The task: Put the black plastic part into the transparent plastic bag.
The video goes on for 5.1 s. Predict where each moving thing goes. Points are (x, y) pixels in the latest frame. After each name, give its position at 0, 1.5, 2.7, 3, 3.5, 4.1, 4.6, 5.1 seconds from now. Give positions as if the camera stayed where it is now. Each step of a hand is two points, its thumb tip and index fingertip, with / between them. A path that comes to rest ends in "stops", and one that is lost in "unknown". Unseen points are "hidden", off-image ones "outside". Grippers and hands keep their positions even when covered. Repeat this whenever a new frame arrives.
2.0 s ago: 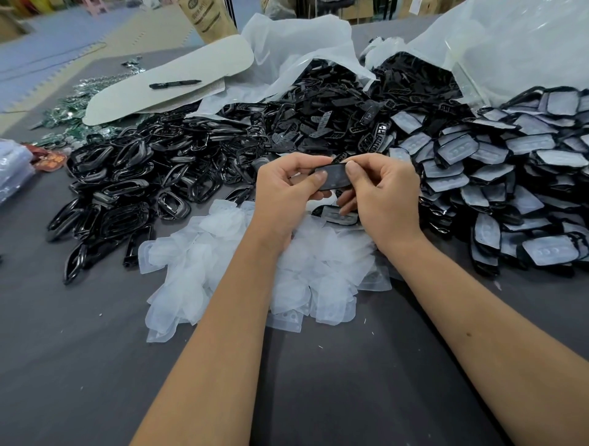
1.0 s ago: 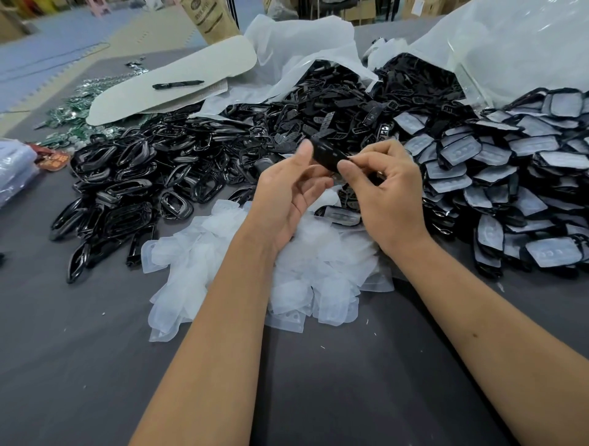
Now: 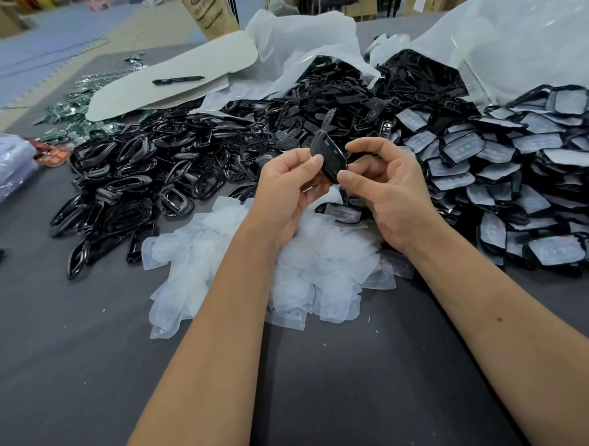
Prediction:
black key fob shell with translucent pad: (329, 156) (501, 119) (473, 163) stops
black key fob frame: hidden hidden (238, 177) (232, 161) (291, 144) (309, 160) (315, 162) (318, 162)
black button insert: hidden hidden hidden hidden hidden (355, 145) (371, 160) (364, 161)
left hand: (318, 163)/(328, 164) (452, 161)/(467, 131) (240, 190)/(235, 167) (242, 165)/(222, 152) (298, 149)/(291, 135) (304, 159)/(315, 150) (308, 170)/(312, 154) (308, 174)/(315, 151)
right hand: (339, 177)/(346, 150) (538, 135)/(508, 129) (279, 189)/(266, 189) (263, 207)/(255, 199) (349, 162)/(338, 146) (338, 155)/(336, 161) (358, 158)/(341, 154) (353, 162)/(343, 157)

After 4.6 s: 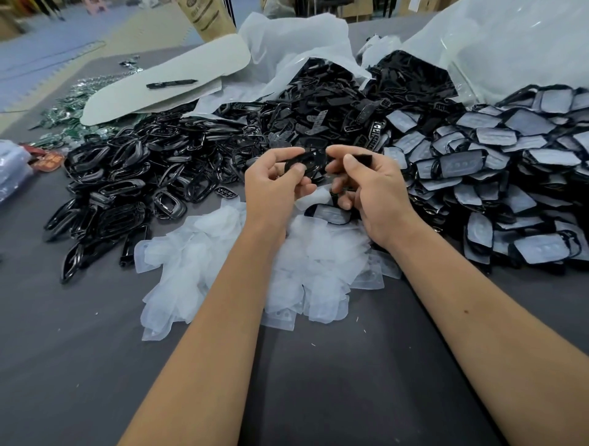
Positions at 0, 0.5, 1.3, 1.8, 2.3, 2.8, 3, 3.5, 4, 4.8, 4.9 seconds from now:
black key fob frame: (305, 164) (307, 163) (306, 170) (304, 165) (315, 171) (323, 168) (324, 170) (280, 151) (296, 157) (304, 163) (306, 165)
black button insert: (360, 161) (353, 162) (340, 166) (351, 146) (321, 170) (324, 168) (325, 169) (284, 151) (301, 159) (308, 164) (308, 166)
translucent silicone pad: hidden hidden hidden hidden hidden hidden hidden hidden (330, 172) (335, 157) (331, 157)
left hand: (298, 172)/(302, 156) (299, 176)/(305, 153) (294, 164)/(292, 163) (292, 168)/(286, 167) (302, 173)/(312, 165) (315, 174)/(311, 163) (318, 177)/(313, 165) (277, 163)/(267, 155) (290, 166)/(280, 159) (294, 172)/(297, 156) (295, 175)/(298, 158)
right hand: (347, 160)/(330, 156) (342, 163)/(333, 159) (350, 157)/(330, 156) (354, 153)/(344, 144) (330, 166)/(332, 165) (326, 166)/(342, 163) (328, 169)/(343, 168) (284, 229)/(308, 215) (332, 159)/(331, 149) (344, 151)/(342, 154) (338, 160)/(344, 153)

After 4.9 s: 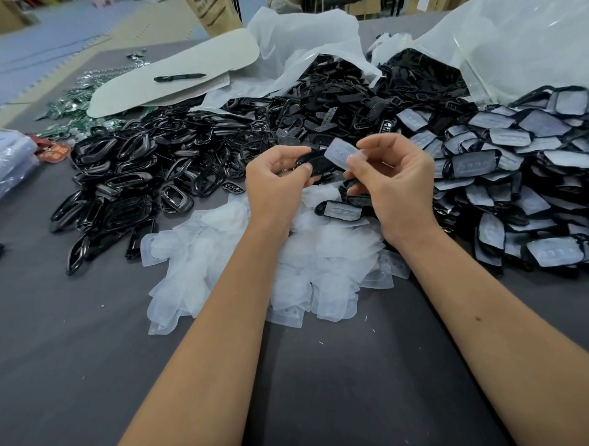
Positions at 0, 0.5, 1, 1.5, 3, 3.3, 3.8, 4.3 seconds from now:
black key fob frame: (316, 162) (325, 171) (330, 174) (332, 172) (326, 166) (330, 150) (327, 153) (328, 156)
black button insert: (318, 163) hidden hidden hidden hidden (332, 149) (329, 152) (330, 155)
translucent silicone pad: (342, 154) (329, 171) (331, 174) (333, 172) (324, 166) hidden hidden hidden
left hand: (304, 172)/(307, 154) (305, 172)/(325, 158) (321, 175)/(323, 162) (323, 173)/(328, 159) (310, 161)/(318, 161) (318, 159)/(322, 157) (314, 157)/(323, 160) (317, 159)/(328, 166)
right hand: (350, 158)/(356, 150) (342, 166)/(343, 164) (343, 168)/(349, 167) (342, 169)/(358, 156) (332, 173)/(332, 158) (342, 157)/(333, 160) (339, 170)/(343, 144) (338, 173)/(347, 148)

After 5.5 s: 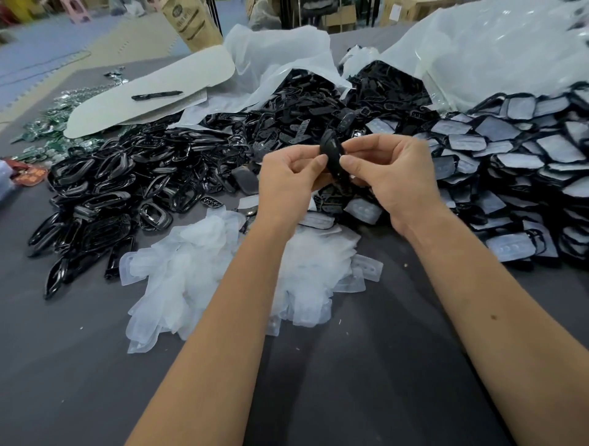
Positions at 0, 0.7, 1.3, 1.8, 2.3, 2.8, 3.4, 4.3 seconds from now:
black key fob frame: (333, 156) (445, 131) hidden hidden hidden hidden hidden hidden
bunch of glossy black frames: (98, 217) (98, 217) (98, 217) (98, 217) (92, 225) (169, 191) (200, 184) (200, 184)
black button insert: hidden hidden hidden (312, 160) (229, 182) (217, 199) (268, 173) (310, 176)
left hand: (321, 163)/(331, 156) (398, 154)/(420, 143) (251, 185)/(247, 168) (259, 171)/(260, 159) (128, 199)/(95, 196) (184, 190)/(171, 169) (222, 145)/(228, 155) (284, 179)/(287, 152)
right hand: (340, 162)/(344, 149) (470, 125)/(451, 125) (325, 166)/(311, 163) (305, 154)/(298, 151) (229, 181)/(224, 187) (214, 202)/(204, 202) (256, 177)/(262, 173) (314, 182)/(315, 173)

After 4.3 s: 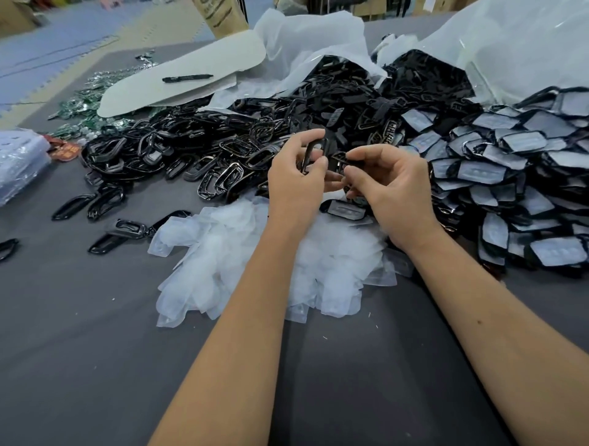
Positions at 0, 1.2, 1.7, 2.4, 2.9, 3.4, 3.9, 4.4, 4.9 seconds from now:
black key fob frame: (314, 154) (304, 152) (311, 153) (330, 166) (335, 170) (338, 167) (342, 167) stops
left hand: (316, 166)/(321, 139) (292, 146)/(310, 153) (305, 168)/(316, 144) (314, 178)/(324, 155) (318, 180)/(333, 156) (330, 170)/(333, 155) (335, 170)/(334, 158) (335, 178)/(335, 166) (334, 180)/(335, 165)
right hand: (348, 171)/(349, 162) (349, 172)/(352, 157) (348, 166)/(349, 163) (353, 165)/(356, 161) (354, 168)/(352, 165) (354, 167)/(354, 161) (351, 162)/(369, 150) (350, 170)/(355, 164) (346, 177)/(351, 170)

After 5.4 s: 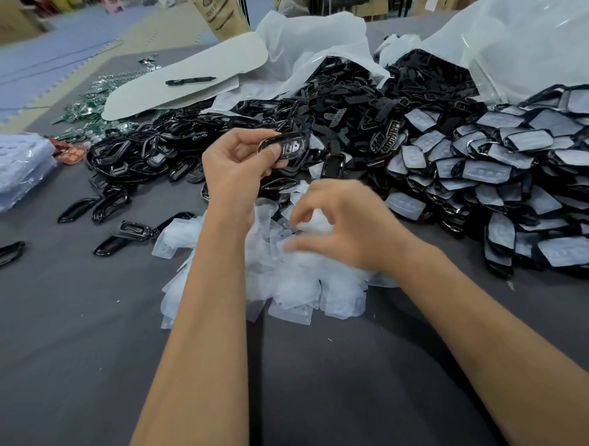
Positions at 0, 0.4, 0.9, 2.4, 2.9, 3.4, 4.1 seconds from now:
black key fob frame: (284, 149) (303, 146) (328, 157) (342, 168) (345, 169) (346, 170) (352, 164)
black button insert: (290, 148) (308, 145) (332, 157) hidden hidden hidden hidden
translucent silicone pad: hidden (330, 186) (363, 166) (346, 168) (346, 169) (347, 170) (353, 164)
left hand: (279, 155)/(274, 142) (297, 153)/(292, 142) (323, 164)/(318, 153) (322, 167)/(341, 158) (338, 173)/(342, 158) (339, 168)/(340, 160) (341, 164)/(343, 155)
right hand: (283, 244)/(295, 222) (316, 188)/(314, 192) (355, 168)/(361, 166) (362, 158)/(364, 164) (361, 159)/(366, 168) (363, 159)/(366, 168) (352, 163)/(361, 162)

